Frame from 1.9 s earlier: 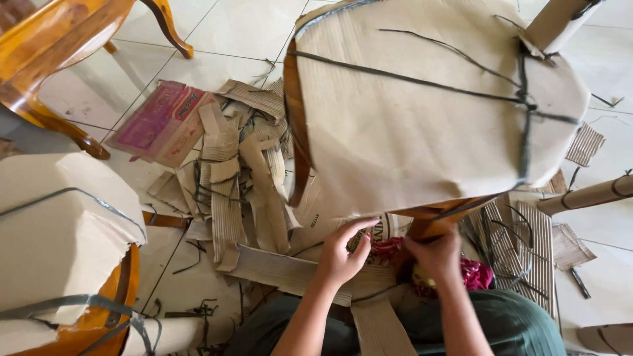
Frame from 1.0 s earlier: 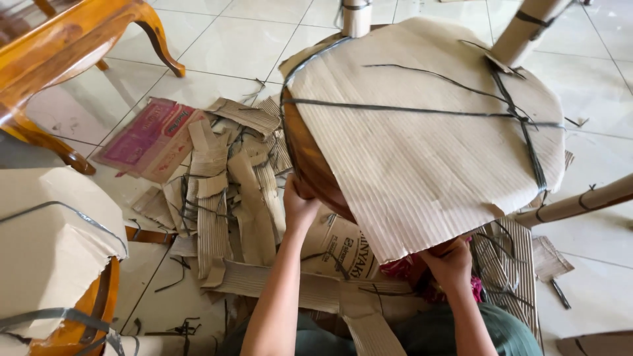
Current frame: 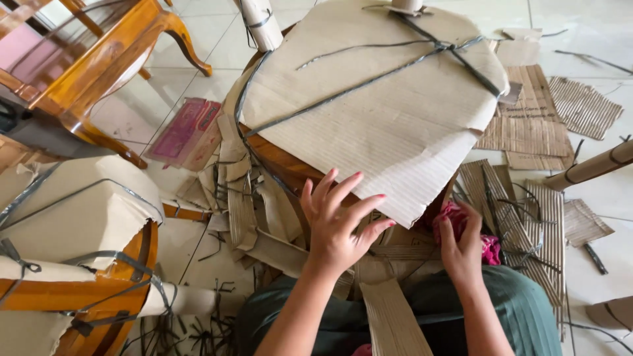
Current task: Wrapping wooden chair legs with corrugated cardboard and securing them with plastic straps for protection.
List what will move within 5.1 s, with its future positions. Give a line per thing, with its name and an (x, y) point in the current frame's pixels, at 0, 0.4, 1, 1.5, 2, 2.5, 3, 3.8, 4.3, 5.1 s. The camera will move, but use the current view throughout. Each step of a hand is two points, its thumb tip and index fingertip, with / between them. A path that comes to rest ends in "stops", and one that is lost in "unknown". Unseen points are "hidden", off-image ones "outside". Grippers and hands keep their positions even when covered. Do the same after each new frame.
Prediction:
wooden chair with cardboard-covered seat: (371, 104) (371, 91) (379, 98) (377, 94) (367, 95) (351, 98) (344, 102) (350, 87) (358, 89) (355, 90)
pink striped cloth: (465, 232) (448, 216) (476, 232) (465, 220) (453, 217) (448, 222) (453, 236) (404, 230) (410, 246) (416, 239)
left hand: (393, 217)/(382, 195) (380, 157)/(386, 162) (383, 191)/(396, 166) (387, 149)/(384, 158) (386, 149)/(381, 161) (357, 156)/(352, 156) (353, 154)/(353, 150) (366, 139)/(356, 144) (370, 142)/(367, 144) (368, 145)/(367, 147)
right hand: (443, 218)/(460, 200) (443, 218)/(447, 207) (418, 197)/(428, 179) (407, 209)/(390, 198) (403, 215)/(385, 197) (409, 208)/(395, 188) (419, 202)/(411, 187) (447, 198)/(445, 191) (339, 202)/(337, 193) (364, 207)/(361, 195)

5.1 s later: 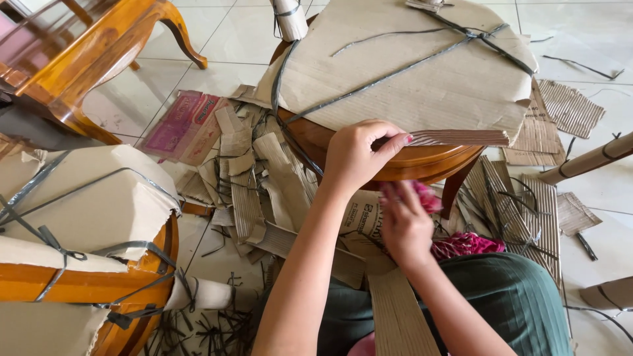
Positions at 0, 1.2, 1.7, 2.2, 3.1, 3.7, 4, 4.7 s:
wooden chair with cardboard-covered seat: (399, 81) (408, 84) (406, 80) (399, 82) (431, 66) (444, 70) (466, 75) (467, 79)
pink striped cloth: (440, 229) (439, 224) (416, 244) (403, 223) (416, 223) (460, 240) (416, 232) (417, 226)
left hand: (407, 136)/(403, 139) (407, 140)/(403, 140) (349, 180)/(353, 170) (319, 177)/(343, 177) (394, 179)/(399, 174) (418, 178)/(416, 174) (486, 188)/(474, 183) (353, 156)/(334, 140)
right hand: (387, 200)/(384, 188) (482, 172)/(476, 150) (429, 209)/(420, 205) (416, 183)/(414, 204) (419, 190)/(419, 181) (413, 213)/(423, 211) (453, 226)/(458, 224) (436, 215)/(464, 216)

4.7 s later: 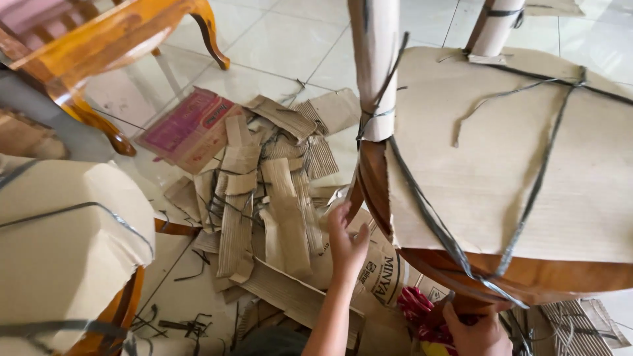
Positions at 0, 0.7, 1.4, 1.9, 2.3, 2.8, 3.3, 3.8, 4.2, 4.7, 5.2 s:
wooden chair with cardboard-covered seat: (514, 168) (462, 186) (400, 197) stops
pink striped cloth: (420, 311) (434, 336) (464, 334) outside (454, 328) (479, 325) (490, 336) (494, 344) (459, 345) (492, 323) (463, 350)
left hand: (365, 225)/(348, 202) (325, 220)/(316, 231) (301, 307)/(286, 283) (299, 297)/(292, 285) (304, 303)/(302, 294) (319, 311)/(321, 303) (328, 315)/(330, 308) (334, 314)/(338, 304) (337, 311)/(341, 301) (338, 318)/(344, 307) (348, 325)/(357, 318)
right hand: (445, 307)/(477, 313) (439, 316)/(462, 325) (441, 338)/(449, 323) (446, 322)/(457, 322) (471, 325)/(471, 296) (443, 322)/(438, 293) (454, 308)/(465, 269) (430, 323)/(446, 299) (366, 329)/(366, 303) (455, 314)/(460, 282) (374, 324)/(384, 303)

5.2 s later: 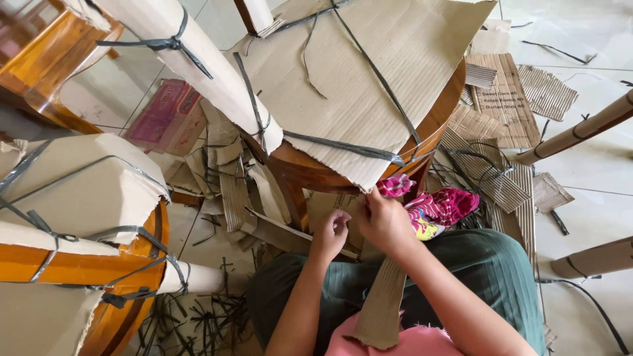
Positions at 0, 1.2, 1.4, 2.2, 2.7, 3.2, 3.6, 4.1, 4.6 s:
pink striped cloth: (430, 208) (405, 214) (402, 217) (378, 239) (388, 233) (368, 245) (362, 247) (375, 225) (372, 218)
left hand: (344, 226)/(350, 218) (353, 231)/(355, 223) (364, 235)/(366, 221) (349, 186)/(352, 186) (355, 230)/(376, 214) (346, 224)/(357, 219) (348, 254)/(363, 228) (328, 220)/(337, 194) (333, 217)/(334, 200)
right hand: (361, 210)/(365, 194) (416, 206)/(408, 203) (420, 201)/(408, 200) (383, 229)/(376, 237) (407, 207)/(405, 214) (376, 236)/(375, 242) (370, 241)/(375, 242) (374, 252)/(371, 244) (364, 220)/(389, 227)

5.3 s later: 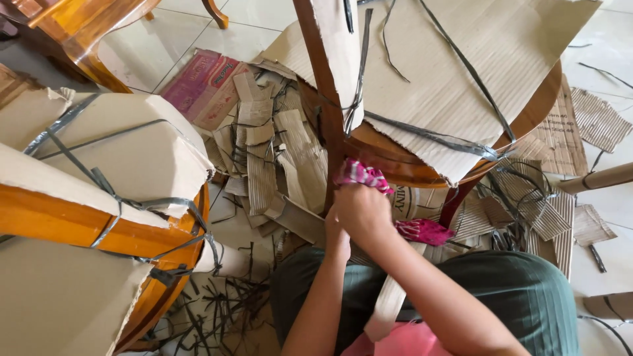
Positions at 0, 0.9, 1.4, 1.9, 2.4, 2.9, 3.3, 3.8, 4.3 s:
pink striped cloth: (376, 193) (384, 191) (371, 191) (390, 197) (439, 215) (464, 206) (464, 213) (422, 246) (394, 235)
left hand: (356, 210)/(355, 203) (354, 208)/(354, 202) (351, 215)/(350, 209) (361, 215)/(358, 206) (371, 224)/(370, 214) (376, 230)/(374, 218) (408, 246)/(393, 216) (411, 250)/(407, 227) (379, 260)/(376, 244)
right hand: (343, 200)/(351, 206) (336, 186)/(345, 196) (330, 193)/(343, 201) (361, 205)/(380, 216) (446, 199)/(472, 205) (470, 188)/(495, 191) (455, 213)/(470, 222) (404, 287)/(426, 243) (396, 245)/(403, 233)

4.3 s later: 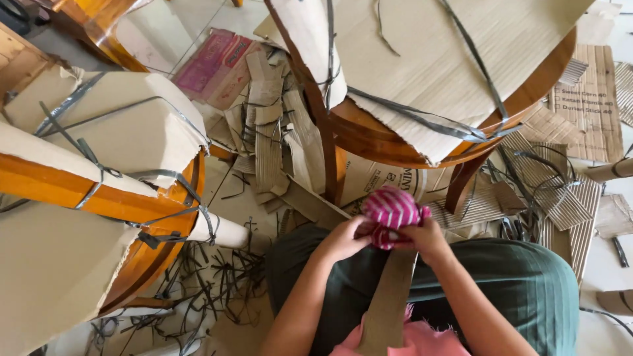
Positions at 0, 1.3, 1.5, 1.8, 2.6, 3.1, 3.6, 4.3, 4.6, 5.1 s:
pink striped cloth: (393, 216) (426, 168) (426, 168) (426, 168) (426, 168) (426, 168) hidden hidden hidden hidden
corrugated cardboard strip: (391, 297) (455, 213) (456, 223) (429, 264) (483, 278) (539, 167) (500, 167) (447, 189) (436, 185) (431, 187)
left hand: (375, 240)/(375, 224) (387, 251)/(387, 230) (396, 260)/(383, 225) (415, 267)/(389, 224) (456, 234)/(449, 224) (424, 200)/(399, 186) (444, 190)/(390, 167) (385, 192)/(324, 174) (419, 210)/(402, 188) (419, 201)/(404, 182)
right hand: (397, 226)/(406, 215) (431, 226)/(434, 223) (422, 232)/(423, 236) (409, 250)/(416, 249) (476, 232)/(479, 229) (532, 149)/(550, 128) (499, 154)/(483, 142) (453, 175)/(455, 172) (450, 182)/(471, 163) (401, 214)/(423, 204)

